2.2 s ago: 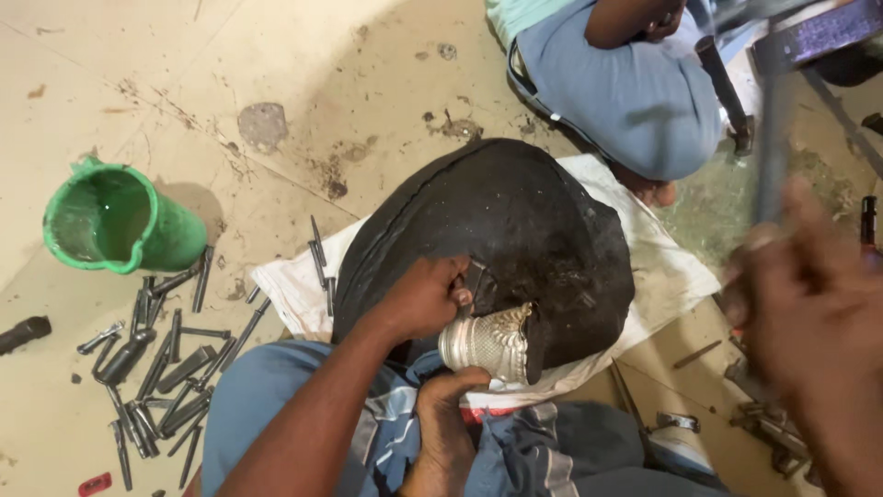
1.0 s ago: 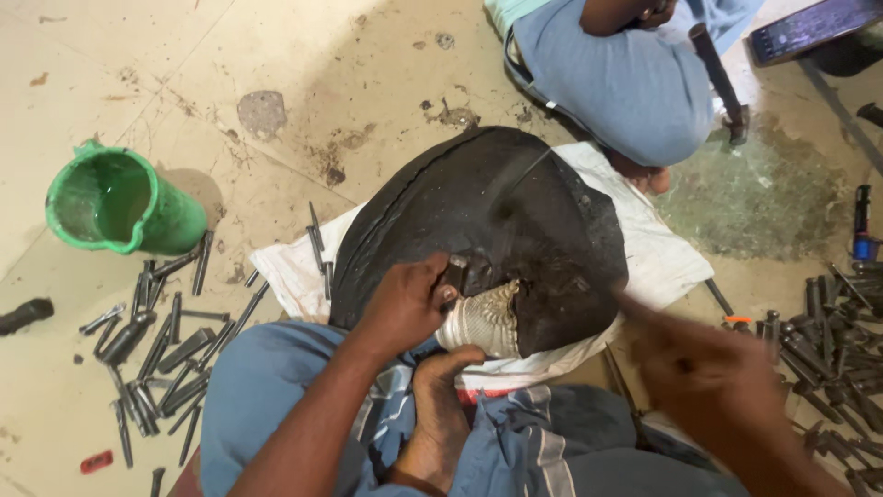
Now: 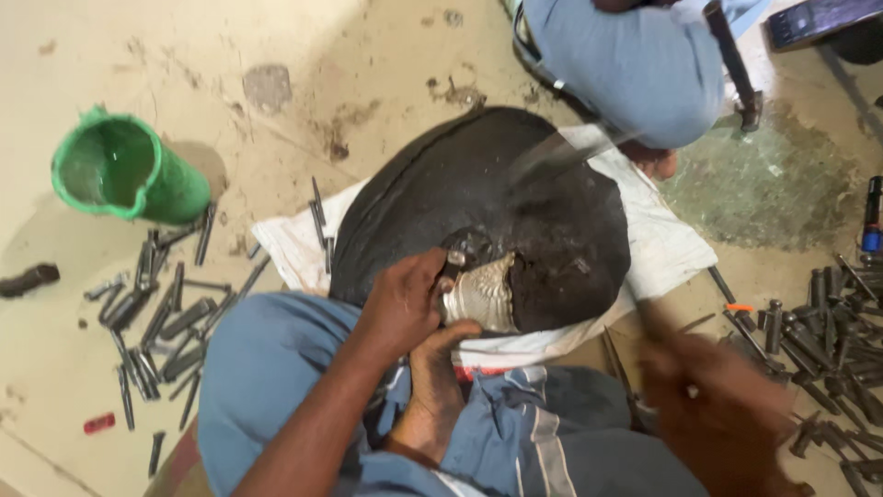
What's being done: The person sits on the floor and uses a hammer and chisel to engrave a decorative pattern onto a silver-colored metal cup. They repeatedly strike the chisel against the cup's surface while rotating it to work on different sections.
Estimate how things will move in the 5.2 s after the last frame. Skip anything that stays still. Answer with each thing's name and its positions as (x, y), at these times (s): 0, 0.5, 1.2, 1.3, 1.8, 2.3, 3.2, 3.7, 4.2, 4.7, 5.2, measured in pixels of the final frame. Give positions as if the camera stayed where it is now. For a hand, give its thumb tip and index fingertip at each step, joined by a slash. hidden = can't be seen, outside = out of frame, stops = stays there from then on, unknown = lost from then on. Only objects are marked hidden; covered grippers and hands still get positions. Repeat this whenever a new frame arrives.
long-handled metal hammer: (621, 262) (538, 306) (585, 339) (653, 383) (603, 363) (700, 309) (539, 258) (614, 211) (801, 200) (624, 258) outside
short steel chisel: (451, 266) (449, 272) (451, 293) (451, 296) (454, 312) (401, 303) (417, 284) (491, 231) (494, 237) (482, 245) (472, 247)
left hand: (438, 282)/(443, 255) (471, 317)/(446, 268) (476, 325)/(447, 279) (456, 321)/(446, 280) (446, 326)/(448, 298) (407, 307)/(406, 298) (428, 283)/(425, 277) (493, 248)/(490, 217) (484, 257)/(491, 224) (480, 261)/(486, 240) (470, 261)/(476, 240)
right hand: (640, 346)/(636, 312) (589, 384)/(586, 340) (608, 392)/(614, 373) (604, 399)/(608, 377) (615, 395)/(624, 372) (617, 337)/(619, 302) (519, 304)/(509, 270) (652, 308)/(650, 264) (741, 254)/(729, 235) (702, 276)/(685, 276) (789, 261)/(784, 221)

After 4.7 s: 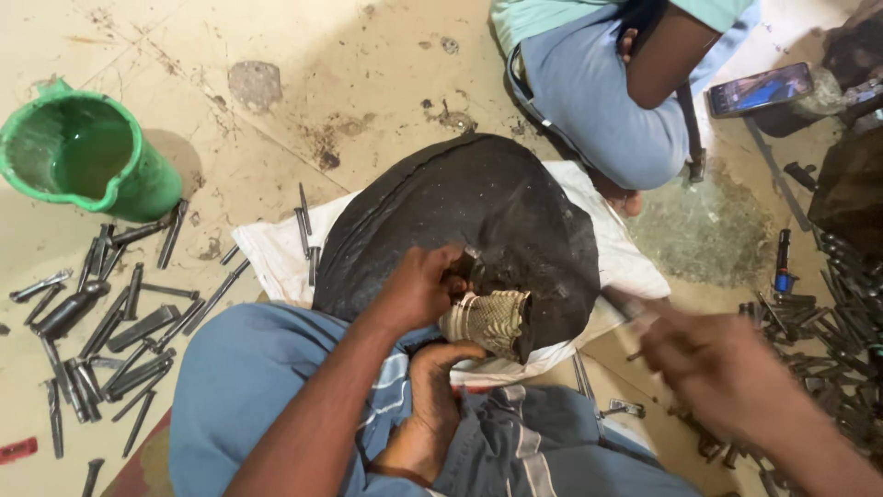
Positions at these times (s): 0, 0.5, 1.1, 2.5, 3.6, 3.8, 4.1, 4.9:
long-handled metal hammer: (600, 287) (827, 221) (630, 281) (633, 376) (625, 295) (591, 294) (638, 289) (571, 310)
short steel chisel: (464, 265) (455, 267) (447, 274) (446, 299) (443, 249) (456, 255) (462, 261) (448, 277)
left hand: (461, 281)/(469, 260) (452, 280)/(459, 259) (436, 286)/(444, 262) (469, 336)/(451, 287) (446, 267)/(443, 241) (451, 271)/(454, 250) (446, 280)/(460, 249) (441, 286)/(449, 268)
right hand: (669, 308)/(652, 306) (746, 300)/(739, 265) (653, 351)/(641, 297) (634, 414)/(626, 386) (633, 377)/(650, 331) (626, 361)/(625, 312) (601, 354)/(594, 268) (603, 382)/(602, 345)

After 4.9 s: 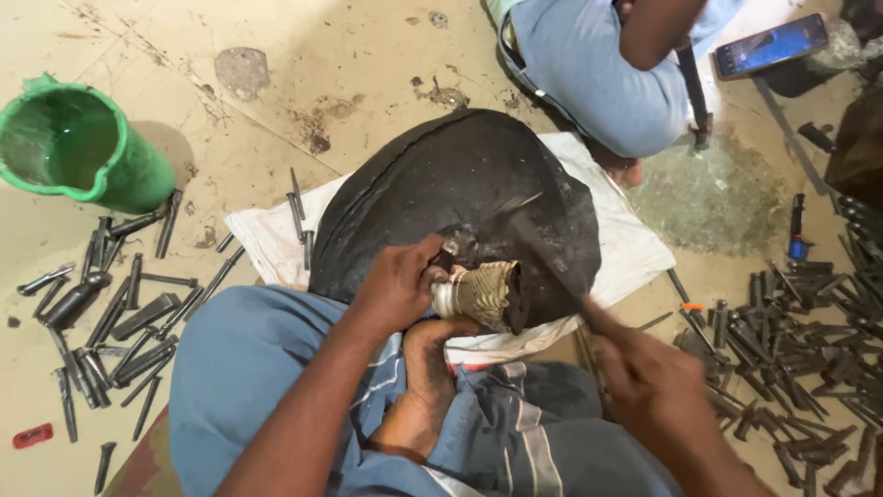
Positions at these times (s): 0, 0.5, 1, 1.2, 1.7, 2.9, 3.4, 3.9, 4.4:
long-handled metal hammer: (568, 283) (586, 281) (765, 348) (551, 310) (541, 356) (584, 352) stops
short steel chisel: (444, 257) (441, 272) (444, 281) (449, 278) (446, 299) (362, 295) (364, 295) (368, 294) (405, 258)
left hand: (439, 267)/(445, 248) (430, 284)/(443, 260) (461, 316)/(444, 267) (447, 308)/(447, 266) (437, 314)/(448, 285) (365, 299)/(365, 287) (371, 302)/(371, 290) (374, 304)/(373, 295) (417, 274)/(416, 265)
right hand: (605, 355)/(603, 319) (597, 321)/(601, 305) (649, 376)/(648, 341) (605, 369)/(604, 338) (607, 385)/(593, 360) (560, 348)/(576, 295) (499, 325)/(526, 260) (497, 336)/(534, 268) (477, 303)/(484, 247)

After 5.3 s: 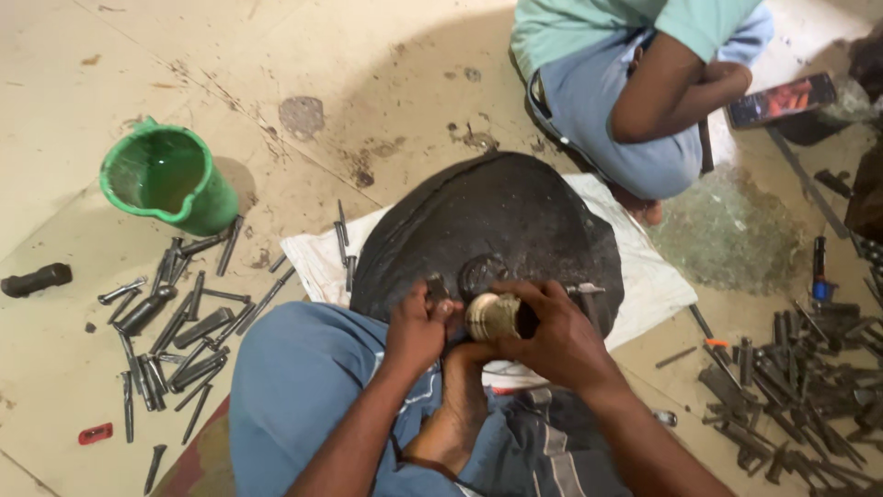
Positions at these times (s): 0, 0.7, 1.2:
long-handled metal hammer: (585, 297) (641, 341) (615, 268)
short steel chisel: (436, 291) (487, 266) (509, 277)
left hand: (448, 303)/(440, 289) (489, 284)/(490, 269) (510, 294)/(509, 274)
right hand: (498, 350)/(504, 284) (643, 370)/(635, 362) (652, 314)/(646, 270)

